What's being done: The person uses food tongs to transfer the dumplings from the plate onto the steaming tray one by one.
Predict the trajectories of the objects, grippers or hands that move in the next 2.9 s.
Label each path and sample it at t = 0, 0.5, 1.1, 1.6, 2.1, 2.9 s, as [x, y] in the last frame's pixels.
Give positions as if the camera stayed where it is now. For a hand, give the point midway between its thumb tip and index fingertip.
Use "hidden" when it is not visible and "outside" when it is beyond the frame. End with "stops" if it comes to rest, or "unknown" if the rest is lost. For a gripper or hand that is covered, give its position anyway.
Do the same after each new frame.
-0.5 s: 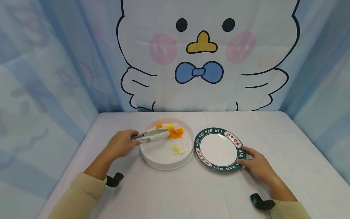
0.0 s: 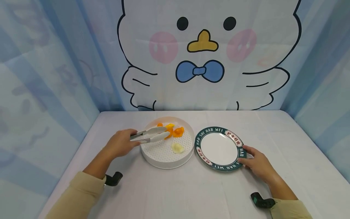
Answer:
metal food tongs: [150, 134] [153, 131] [173, 144] [188, 155] [199, 163] [199, 164]
left hand: [140, 137] [143, 138] [165, 150] [181, 164] [193, 172] [193, 173]

